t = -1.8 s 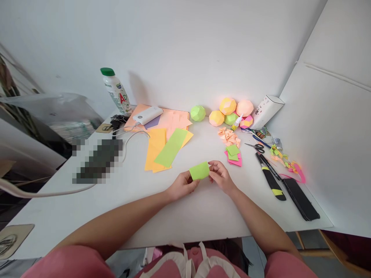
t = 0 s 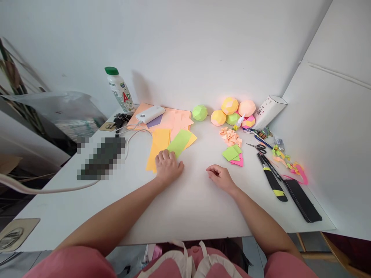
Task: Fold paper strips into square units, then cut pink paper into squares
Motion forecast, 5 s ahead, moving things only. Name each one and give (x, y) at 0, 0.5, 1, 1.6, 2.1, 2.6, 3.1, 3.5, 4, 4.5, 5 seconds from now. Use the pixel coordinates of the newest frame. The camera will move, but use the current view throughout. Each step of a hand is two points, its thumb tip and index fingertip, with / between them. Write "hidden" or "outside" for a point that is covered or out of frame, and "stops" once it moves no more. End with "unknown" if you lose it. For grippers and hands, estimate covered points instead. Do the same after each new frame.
green paper strip: (177, 145) (176, 144) (176, 143) (176, 141) (179, 143) (180, 143) (180, 143) (181, 142) (181, 142) (192, 147) (210, 166)
left hand: (179, 161)/(173, 157) (173, 159)/(171, 152) (172, 158)/(171, 151) (168, 156)/(173, 146) (178, 159)/(173, 148) (174, 158)/(175, 150) (174, 159)/(175, 151) (173, 158)/(175, 152) (169, 157)/(176, 150) (178, 156)/(181, 150) (199, 175)/(198, 169)
right hand: (209, 173)/(207, 172) (209, 172)/(207, 172) (209, 173)/(207, 172) (209, 173)/(206, 172) (209, 173)/(206, 173) (209, 173)/(206, 173) (209, 173)/(206, 173) (209, 173)/(206, 173) (209, 173)/(206, 173) (209, 173)/(206, 173) (219, 163)/(210, 166)

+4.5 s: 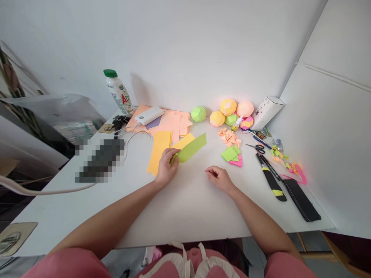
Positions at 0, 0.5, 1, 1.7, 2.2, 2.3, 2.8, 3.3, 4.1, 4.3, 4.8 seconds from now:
green paper strip: (191, 148) (209, 167) (208, 177) (204, 180) (203, 187) (202, 190) stops
left hand: (177, 157)/(180, 151) (198, 176)/(197, 170) (196, 187)/(202, 170) (199, 187)/(189, 196) (203, 196)/(193, 208) (204, 205)/(197, 218) (205, 217)/(201, 224) unknown
right hand: (208, 174)/(206, 174) (218, 164)/(209, 167) (209, 169)/(209, 169) (219, 164)/(212, 171) (211, 183)/(207, 178) (212, 185)/(206, 182) (213, 188)/(205, 186) (212, 189)/(205, 187) (212, 189)/(204, 184) stops

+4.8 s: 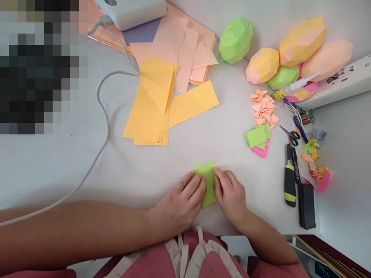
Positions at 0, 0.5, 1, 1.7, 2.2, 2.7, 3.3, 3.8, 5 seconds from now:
left hand: (199, 202)/(207, 190) (206, 210)/(212, 190) (206, 212)/(212, 189) (206, 213)/(211, 188) (205, 217)/(211, 188) (203, 218)/(207, 184) (181, 236)/(208, 199) (181, 227)/(206, 199) (188, 217)/(205, 199)
right hand: (219, 179)/(212, 169) (219, 178)/(213, 170) (219, 178)/(213, 170) (219, 178)/(212, 169) (220, 179)/(213, 168) (221, 180)/(212, 166) (219, 178)/(211, 166) (207, 186)/(209, 169) (219, 188)/(214, 174)

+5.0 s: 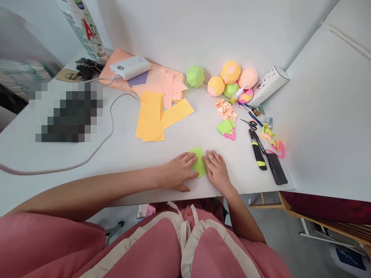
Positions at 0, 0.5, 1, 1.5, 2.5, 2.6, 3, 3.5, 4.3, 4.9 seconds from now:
green paper strip: (199, 162) (197, 159) (198, 162) (199, 161) (196, 157) (195, 160) (194, 163) (192, 160) (195, 157) (192, 156)
left hand: (189, 189)/(199, 175) (197, 191)/(203, 177) (196, 181)/(195, 179) (198, 179)/(196, 174) (195, 156)/(194, 160) (195, 157)/(194, 160) (190, 146)/(188, 153) (189, 145)/(187, 148) (180, 165)/(186, 165) (182, 170)/(187, 162)
right hand: (208, 166)/(202, 157) (207, 166)/(202, 158) (207, 166)/(200, 158) (208, 174)/(202, 173) (201, 155)/(200, 158) (200, 158)/(199, 160) (211, 151)/(209, 153) (201, 160)/(191, 158) (204, 160)/(202, 163) (199, 150)/(195, 153)

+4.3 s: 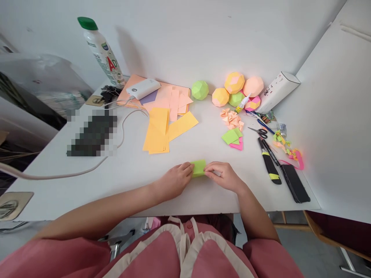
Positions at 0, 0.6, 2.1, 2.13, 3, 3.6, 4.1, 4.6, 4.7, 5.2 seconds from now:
left hand: (183, 177)/(190, 177) (185, 182)/(191, 174) (189, 169)/(192, 173) (190, 169)/(192, 173) (193, 180)/(194, 180) (192, 182)/(197, 179) (197, 188)/(201, 177) (199, 189)/(200, 177) (199, 189)/(200, 177) (200, 198)/(200, 179)
right hand: (206, 172)/(204, 176) (202, 161)/(199, 165) (205, 175)/(202, 179) (205, 175)/(202, 179) (210, 163)/(209, 167) (207, 161)/(206, 166) stops

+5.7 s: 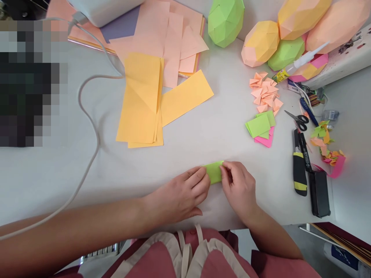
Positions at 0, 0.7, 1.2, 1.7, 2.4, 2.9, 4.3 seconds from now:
green paper strip: (213, 172) (213, 172) (213, 166) (216, 170) (212, 169) (216, 180) (224, 179)
left hand: (203, 212)/(208, 184) (201, 214)/(207, 182) (202, 211)/(208, 182) (204, 199)/(205, 182) (206, 182)/(204, 180) (215, 179)/(212, 182) (214, 174)/(204, 169)
right hand: (225, 168)/(221, 166) (226, 168)/(218, 167) (215, 172)/(210, 159) (239, 168)/(232, 153) (220, 180)/(214, 182) (223, 175)/(218, 177) (231, 170)/(233, 174)

